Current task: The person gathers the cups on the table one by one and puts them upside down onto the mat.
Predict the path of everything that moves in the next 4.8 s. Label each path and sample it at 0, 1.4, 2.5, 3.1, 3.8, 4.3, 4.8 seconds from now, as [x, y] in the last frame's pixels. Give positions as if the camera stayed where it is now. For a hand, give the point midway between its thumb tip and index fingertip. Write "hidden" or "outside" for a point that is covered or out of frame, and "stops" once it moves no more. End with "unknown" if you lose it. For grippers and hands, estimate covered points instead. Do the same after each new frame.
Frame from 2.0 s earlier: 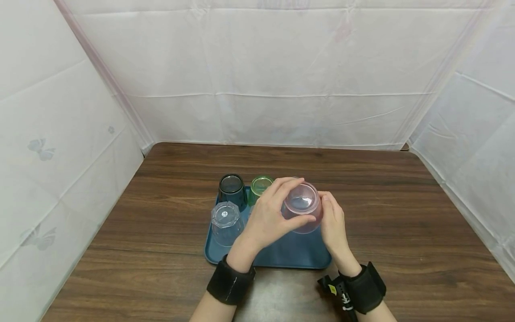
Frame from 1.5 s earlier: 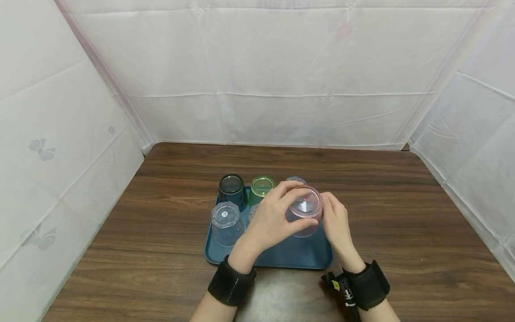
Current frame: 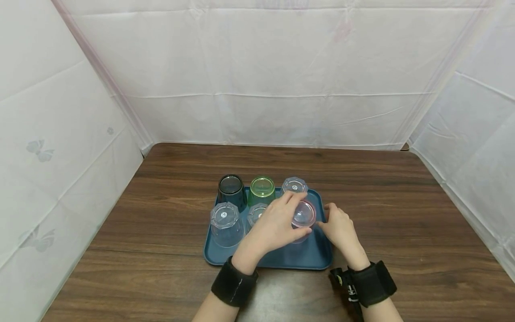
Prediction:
left hand: [303, 212] [302, 222] [192, 207] [201, 240] [201, 247] stops
right hand: [317, 216] [324, 229] [325, 229] [324, 231] [322, 237] stops

